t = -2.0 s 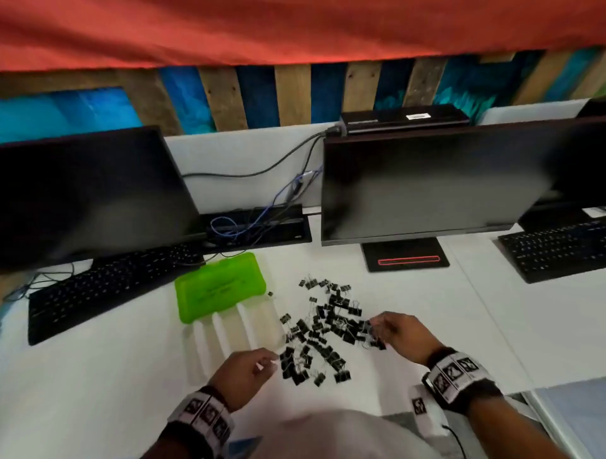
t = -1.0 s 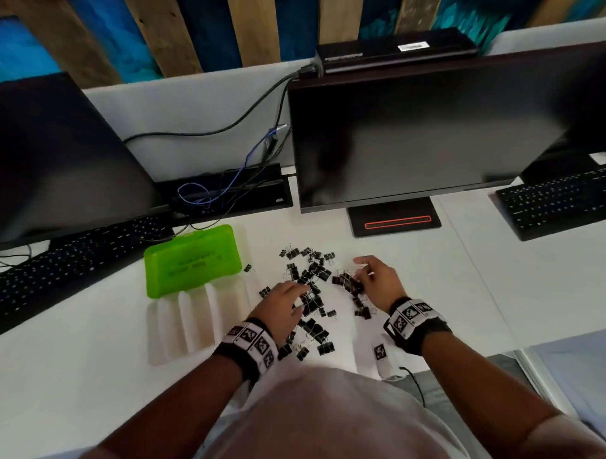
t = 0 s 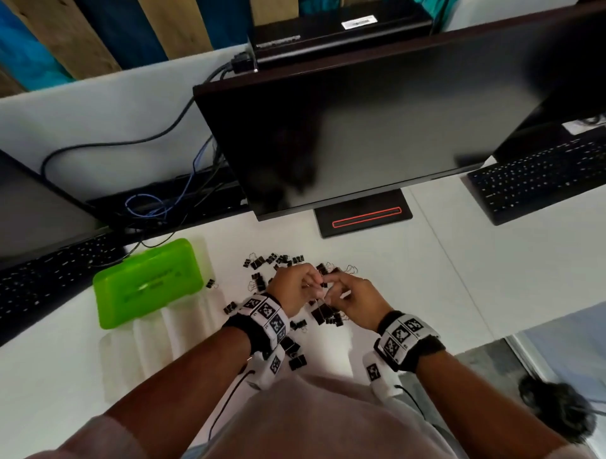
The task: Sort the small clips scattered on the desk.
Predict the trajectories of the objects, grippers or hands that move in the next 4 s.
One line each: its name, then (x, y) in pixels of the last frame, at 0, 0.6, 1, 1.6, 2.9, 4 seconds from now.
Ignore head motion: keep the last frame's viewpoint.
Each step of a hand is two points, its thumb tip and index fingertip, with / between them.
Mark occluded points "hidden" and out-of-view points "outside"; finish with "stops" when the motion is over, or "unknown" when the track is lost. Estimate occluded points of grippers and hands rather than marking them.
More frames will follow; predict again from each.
large black binder clip: (323, 270) (338, 272) (347, 253) (352, 249) stops
large black binder clip: (344, 288) (347, 290) (353, 268) (369, 266) stops
left hand: (322, 292)/(321, 285) (310, 289)/(328, 274) (301, 294)/(319, 277) (280, 281)/(283, 281) (236, 327)/(235, 330) (263, 366)/(264, 364)
right hand: (327, 299)/(321, 280) (355, 294)/(342, 263) (364, 274)/(346, 253) (303, 295)/(297, 268) (282, 328)/(287, 332) (278, 340)/(279, 334)

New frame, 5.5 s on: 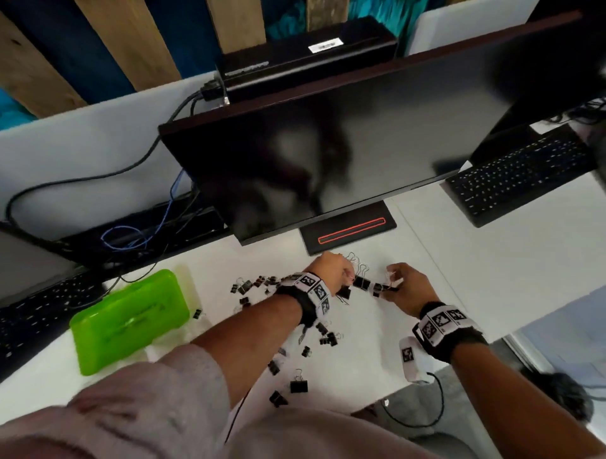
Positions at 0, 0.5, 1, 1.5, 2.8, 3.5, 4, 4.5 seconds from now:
large black binder clip: (383, 289) (379, 274) stops
medium black binder clip: (299, 386) (299, 386) hidden hidden (349, 332) (360, 328) (368, 325) (368, 325)
bunch of medium black binder clips: hidden hidden hidden hidden (340, 324) (367, 302) stops
left hand: (345, 278)/(352, 278) (328, 275)/(335, 259) (286, 398)/(308, 389) (251, 350)/(264, 349) (233, 300)/(240, 291) (228, 315)/(229, 305) (217, 339)/(216, 335) (206, 349)/(212, 342)
right hand: (380, 295)/(387, 272) (384, 277)/(381, 261) (320, 349)/(311, 333) (286, 332)/(278, 319) (348, 321)/(342, 321) (289, 325)/(288, 325) (261, 333)/(255, 330) (282, 325)/(276, 324)

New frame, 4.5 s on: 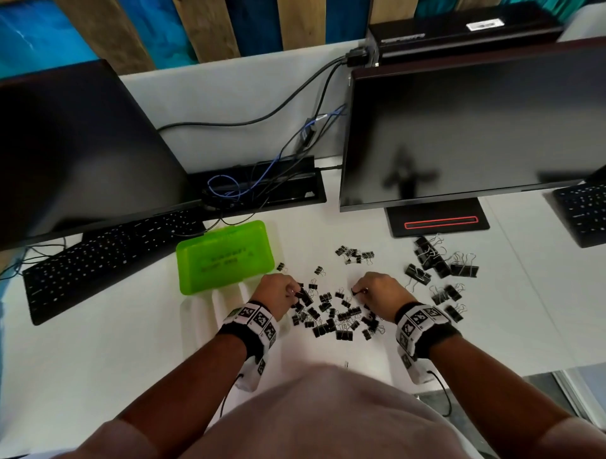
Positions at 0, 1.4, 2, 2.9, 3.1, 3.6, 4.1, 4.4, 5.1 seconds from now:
bunch of medium black binder clips: (446, 294) (446, 294) (446, 294) (455, 309) (441, 305) (456, 318) (463, 316) stops
bunch of small black binder clips: hidden hidden hidden hidden hidden hidden hidden (356, 316) (374, 312)
bunch of tiny black binder clips: hidden hidden hidden (312, 301) (312, 301) (312, 301) (313, 309) (308, 315) hidden
left hand: (291, 297)/(297, 293) (315, 334)/(323, 336) (397, 321)/(402, 322) (395, 330)/(406, 323) (372, 378)/(381, 363) (357, 351)/(361, 348) (298, 308)/(314, 283) (299, 296)/(308, 286) (344, 285)/(351, 255)
right hand: (362, 295)/(355, 292) (388, 289)/(382, 286) (436, 319)/(423, 312) (442, 331)/(450, 295) (421, 334)/(424, 295) (440, 326)/(444, 303) (354, 341)/(339, 338) (364, 310)/(347, 305) (359, 289)/(352, 285)

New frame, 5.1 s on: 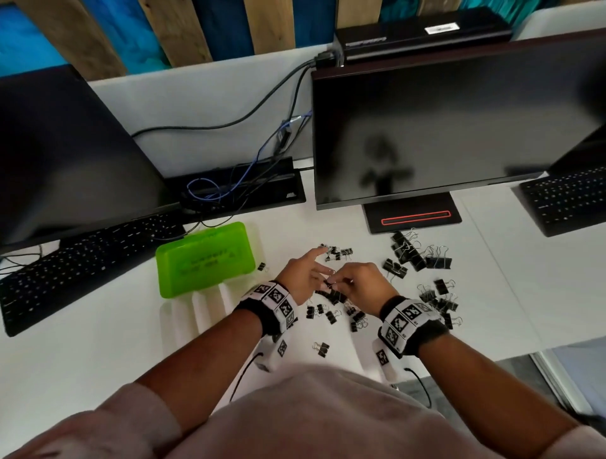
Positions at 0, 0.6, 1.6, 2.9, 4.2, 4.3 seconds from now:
bunch of small black binder clips: (347, 309) (347, 309) (354, 306) (312, 309) (309, 321) (309, 322)
left hand: (322, 280)/(328, 251) (318, 316)/(324, 301) (331, 328)/(342, 292) (271, 290)/(276, 278) (273, 312)/(275, 316) (271, 310)/(275, 314)
right hand: (336, 284)/(329, 280) (422, 305)/(412, 297) (364, 328)/(367, 292) (325, 310)/(313, 295) (324, 313)/(300, 306) (323, 322)/(301, 317)

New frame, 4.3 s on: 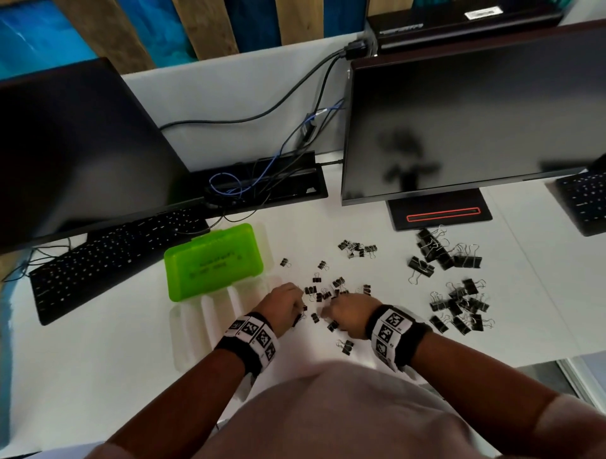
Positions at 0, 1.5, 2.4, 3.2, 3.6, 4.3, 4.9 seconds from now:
small black binder clip: (347, 347) (347, 347) (343, 347) (361, 341) (371, 339) stops
bunch of small black binder clips: (334, 320) (401, 341) stops
bunch of tiny black binder clips: (330, 295) (330, 295) (327, 294) (318, 299) (318, 299) (325, 300) (319, 300)
left hand: (295, 306)/(299, 310) (343, 328)/(381, 325) (331, 324)/(340, 319) (298, 301)/(307, 294) (293, 298)/(305, 280) (316, 290)/(317, 288) (339, 293)/(349, 294)
right hand: (348, 319)/(325, 313) (404, 355)/(406, 315) (362, 360)/(342, 352) (361, 315)/(342, 305) (378, 319)/(357, 309) (372, 317)/(353, 305) (383, 315)/(379, 315)

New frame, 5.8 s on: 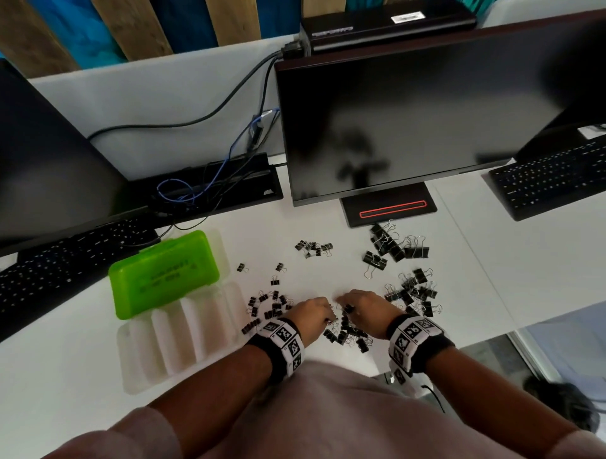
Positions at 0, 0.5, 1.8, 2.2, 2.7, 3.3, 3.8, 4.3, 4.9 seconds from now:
left hand: (324, 318)/(334, 315) (330, 337)/(336, 299) (328, 303)/(327, 298) (289, 284)/(286, 278) (238, 288)/(255, 262) (261, 324)/(268, 308) (301, 324)/(302, 324) (299, 324)/(310, 311) (280, 329)/(261, 289)
right hand: (351, 311)/(336, 300) (352, 317)/(335, 297) (332, 283)/(330, 275) (318, 278)/(304, 251) (305, 269)/(300, 251) (336, 307)/(325, 295) (358, 315)/(339, 310) (350, 313)/(332, 309) (313, 272)/(303, 257)

